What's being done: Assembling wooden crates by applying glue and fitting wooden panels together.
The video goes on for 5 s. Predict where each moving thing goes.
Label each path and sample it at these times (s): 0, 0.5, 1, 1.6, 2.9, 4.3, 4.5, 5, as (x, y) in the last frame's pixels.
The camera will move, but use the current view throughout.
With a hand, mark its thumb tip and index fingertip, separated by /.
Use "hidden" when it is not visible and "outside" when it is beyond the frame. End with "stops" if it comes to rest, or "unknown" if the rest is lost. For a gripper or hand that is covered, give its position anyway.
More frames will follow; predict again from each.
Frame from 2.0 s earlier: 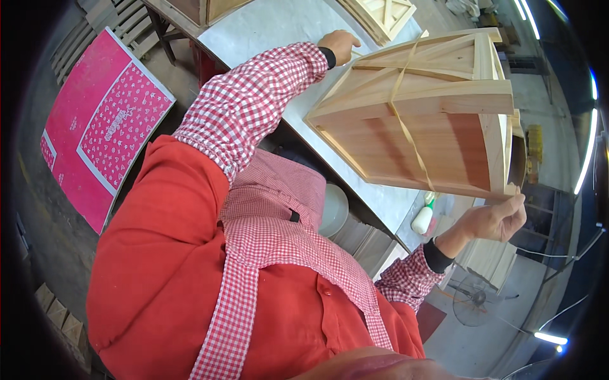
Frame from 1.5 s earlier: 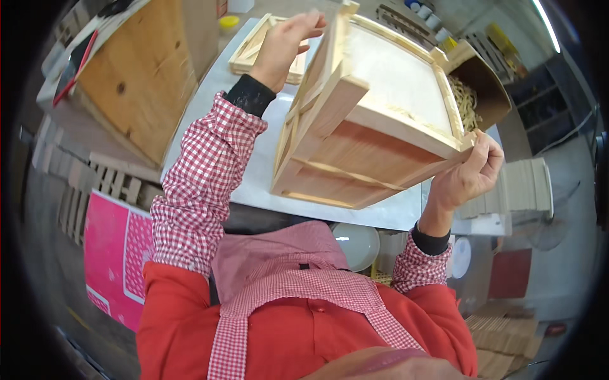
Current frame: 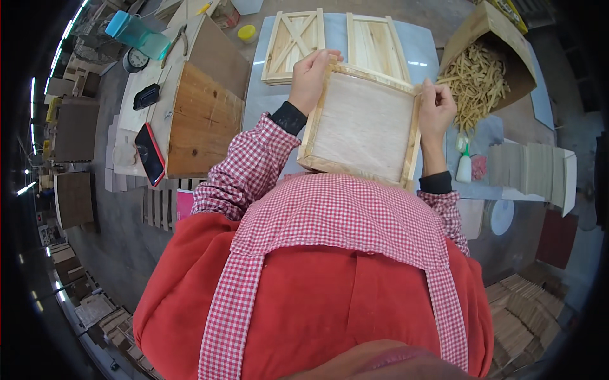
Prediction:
wooden crate with cross-braced sides: (362, 123) (361, 124) (333, 122) (333, 123) (362, 117) (360, 130) (360, 131) (356, 138)
left hand: (325, 53)/(339, 57) (316, 56)/(327, 59) (286, 55)/(299, 58) (283, 54)/(297, 56) (287, 75)/(281, 74) (307, 159)/(301, 136) (287, 133)/(289, 107) (308, 62)/(319, 64)
right hand: (426, 80)/(426, 92) (422, 70)/(418, 80) (409, 65)/(408, 69) (458, 104)/(457, 105) (426, 77)/(443, 81) (409, 168)/(415, 150) (424, 171)/(435, 159) (418, 139)/(415, 136)

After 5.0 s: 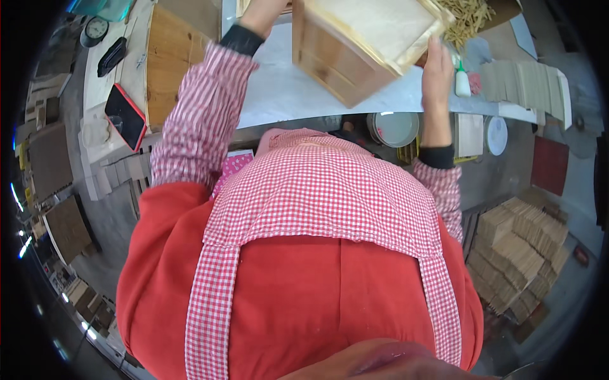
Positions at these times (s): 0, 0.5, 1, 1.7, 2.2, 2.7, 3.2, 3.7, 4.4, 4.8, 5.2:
wooden crate with cross-braced sides: (366, 43) (366, 38) (334, 24) (374, 9) (378, 10) (352, 30) (358, 28) (353, 25) (350, 25) (342, 23) (346, 14)
left hand: outside outside outside (405, 72)/(396, 31) (402, 72)/(401, 32) outside (308, 33)/(305, 42) (296, 44)/(289, 51) outside outside outside
right hand: (430, 40)/(423, 42) (425, 17)/(417, 9) (397, 10)/(393, 1) (382, 40)/(377, 48) (376, 78)/(377, 82) (432, 26)/(420, 26) (426, 21)/(420, 24) (416, 25)/(408, 21) (410, 5)/outside (414, 1)/outside (391, 60)/(382, 55)

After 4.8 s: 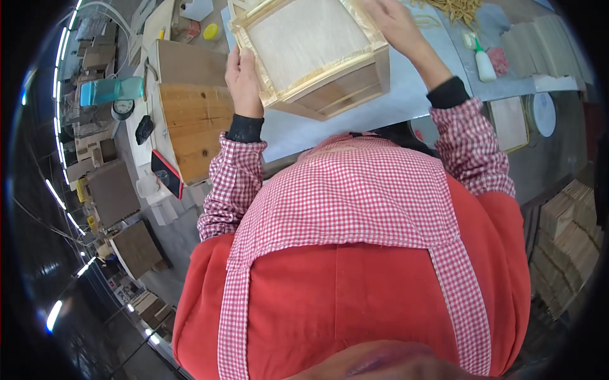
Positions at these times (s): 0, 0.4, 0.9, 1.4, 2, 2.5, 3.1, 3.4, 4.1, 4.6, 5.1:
wooden crate with cross-braced sides: (312, 55) (312, 45) (312, 68) (329, 60) (304, 19) (296, 20) (302, 54) (291, 70) (280, 76) (274, 74) (295, 46)
tan rubber band: hidden hidden hidden hidden hidden hidden hidden hidden (269, 106) (274, 73) (276, 46)
left hand: (241, 54)/(241, 44) (228, 8)/(250, 5) (258, 60)/(273, 59) (270, 66)/(289, 62) (200, 19)/outside (210, 74)/(234, 47) (255, 76)/(266, 73) (259, 77)/(265, 76) (247, 100)/(252, 94) (243, 49)/(251, 44) (243, 2)/(244, 10)
right hand: outside (363, 81)/(358, 76) (359, 47)/(361, 21) (386, 49)/(384, 49) outside (434, 44)/(406, 19) (311, 52)/(294, 33) (283, 105)/(260, 90) (288, 101)/(262, 87) (288, 103)/(263, 89) (292, 109)/(261, 95)

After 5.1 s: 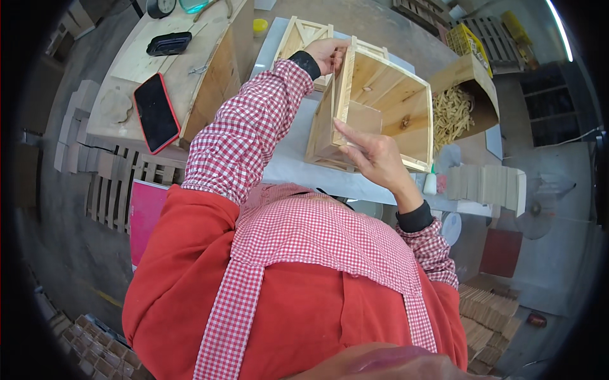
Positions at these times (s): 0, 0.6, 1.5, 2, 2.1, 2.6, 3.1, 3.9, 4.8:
wooden crate with cross-braced sides: (371, 109) (371, 112) (371, 113) (400, 134) (404, 137) (406, 143) stops
left hand: (350, 42)/(343, 48) (357, 44)/(351, 49) (364, 38)/(364, 29) (387, 79)/(393, 73) (404, 89)/(410, 81) (406, 88)/(419, 75) (402, 91)/(419, 78) (393, 95)/(407, 79) (399, 95)/(416, 78)
right hand: (348, 150)/(338, 123) (348, 149)/(339, 122) (418, 100)/(424, 84) (455, 147)/(463, 136) (457, 151)/(464, 141) (457, 156)/(466, 146) (458, 160)/(466, 149) (458, 160)/(466, 150) (454, 163)/(461, 153)

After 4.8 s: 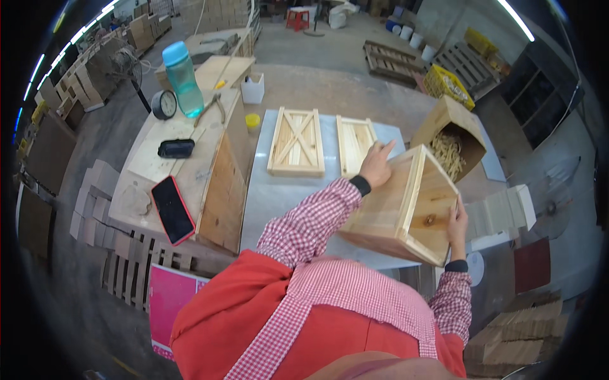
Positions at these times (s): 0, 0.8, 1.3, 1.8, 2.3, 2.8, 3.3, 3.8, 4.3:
wooden crate with cross-braced sides: (402, 204) (377, 189) (364, 188) (377, 202) (353, 195) (349, 203) (344, 216) (347, 212) (342, 213)
left hand: (383, 164)/(394, 143) (341, 146)/(344, 153) (352, 122)/(356, 125) (411, 161)/(399, 160) (378, 175)/(376, 159) (287, 220)/(288, 202) (294, 257)/(287, 249) (287, 259)/(283, 249) (286, 169)/(292, 178)
right hand: (450, 208)/(455, 196) (425, 165)/(427, 160) (420, 156)/(413, 159) (398, 203)/(392, 212) (372, 218)/(364, 224) (394, 210)/(392, 212) (402, 231)/(403, 223) (406, 232)/(404, 225) (394, 176)/(390, 185)

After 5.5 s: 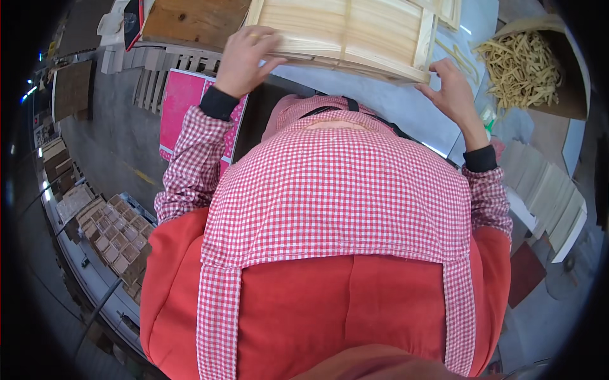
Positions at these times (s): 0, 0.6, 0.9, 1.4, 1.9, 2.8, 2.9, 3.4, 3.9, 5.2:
wooden crate with cross-braced sides: (343, 33) (338, 33) (344, 32) (341, 34) (342, 35) (335, 33) (336, 32) (349, 26) (345, 28) (354, 21)
left hand: (276, 54)/(274, 33) (289, 51)/(291, 37) (295, 51)/(296, 38) (280, 52)/(284, 40) (282, 55)/(283, 44) (239, 41)/(240, 41) (235, 42)/(235, 41) (232, 34)/(233, 21) (234, 13)/(235, 9) outside
right hand: (424, 84)/(431, 70) (372, 67)/(375, 50) (375, 66)/(377, 51) (430, 89)/(434, 75) (424, 89)/(426, 79) (420, 83)/(417, 75) (419, 88)/(420, 76) (433, 66)/(443, 55) (439, 54)/(445, 45) (448, 31)/(451, 28)

